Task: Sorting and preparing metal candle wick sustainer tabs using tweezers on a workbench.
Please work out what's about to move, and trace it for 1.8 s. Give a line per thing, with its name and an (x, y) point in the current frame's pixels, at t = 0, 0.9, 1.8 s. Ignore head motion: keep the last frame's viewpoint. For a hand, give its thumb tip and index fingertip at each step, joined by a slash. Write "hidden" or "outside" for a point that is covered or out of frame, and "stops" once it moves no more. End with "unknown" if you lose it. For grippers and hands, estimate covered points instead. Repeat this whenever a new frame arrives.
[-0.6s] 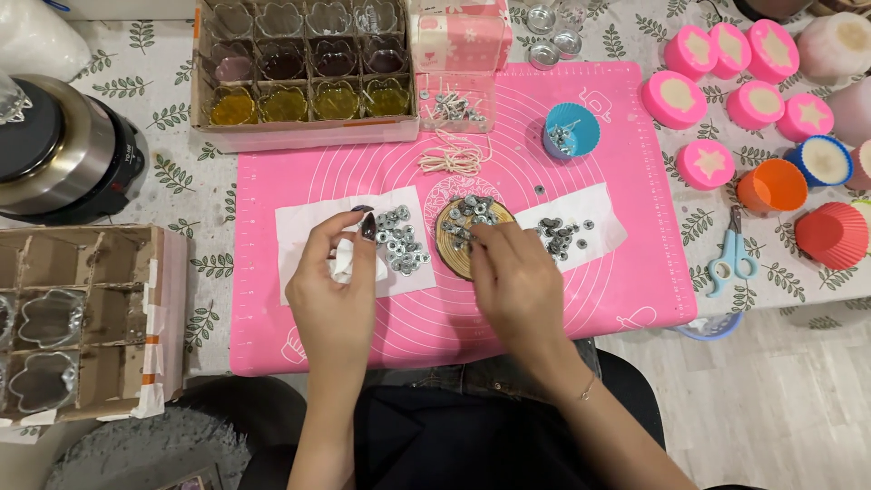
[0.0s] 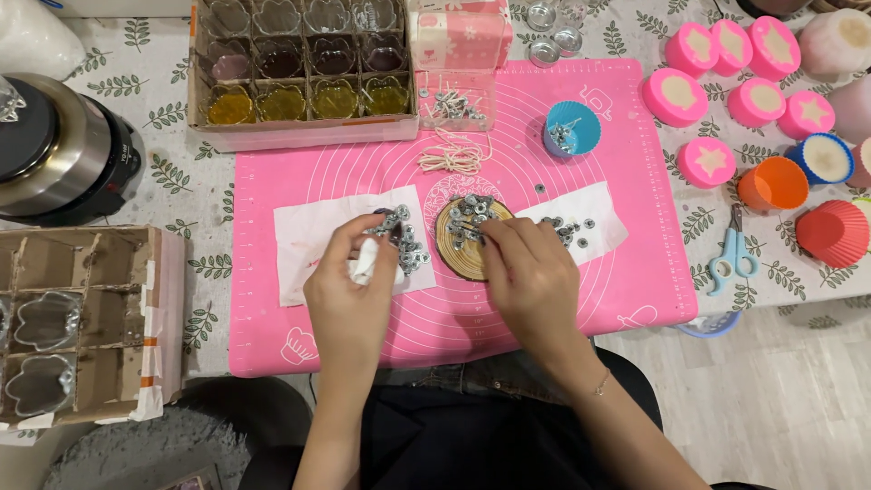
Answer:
metal tweezers: (472, 235) (596, 260) (483, 241)
crumpled white tissue: (365, 261) (433, 271) (425, 274)
small metal wick tab: hidden (571, 244) (464, 238)
left hand: (389, 244)/(386, 220) (452, 264)/(434, 206) (445, 269)/(420, 207)
right hand: (488, 241)/(486, 226) (595, 268)/(603, 254) (497, 254)/(496, 241)

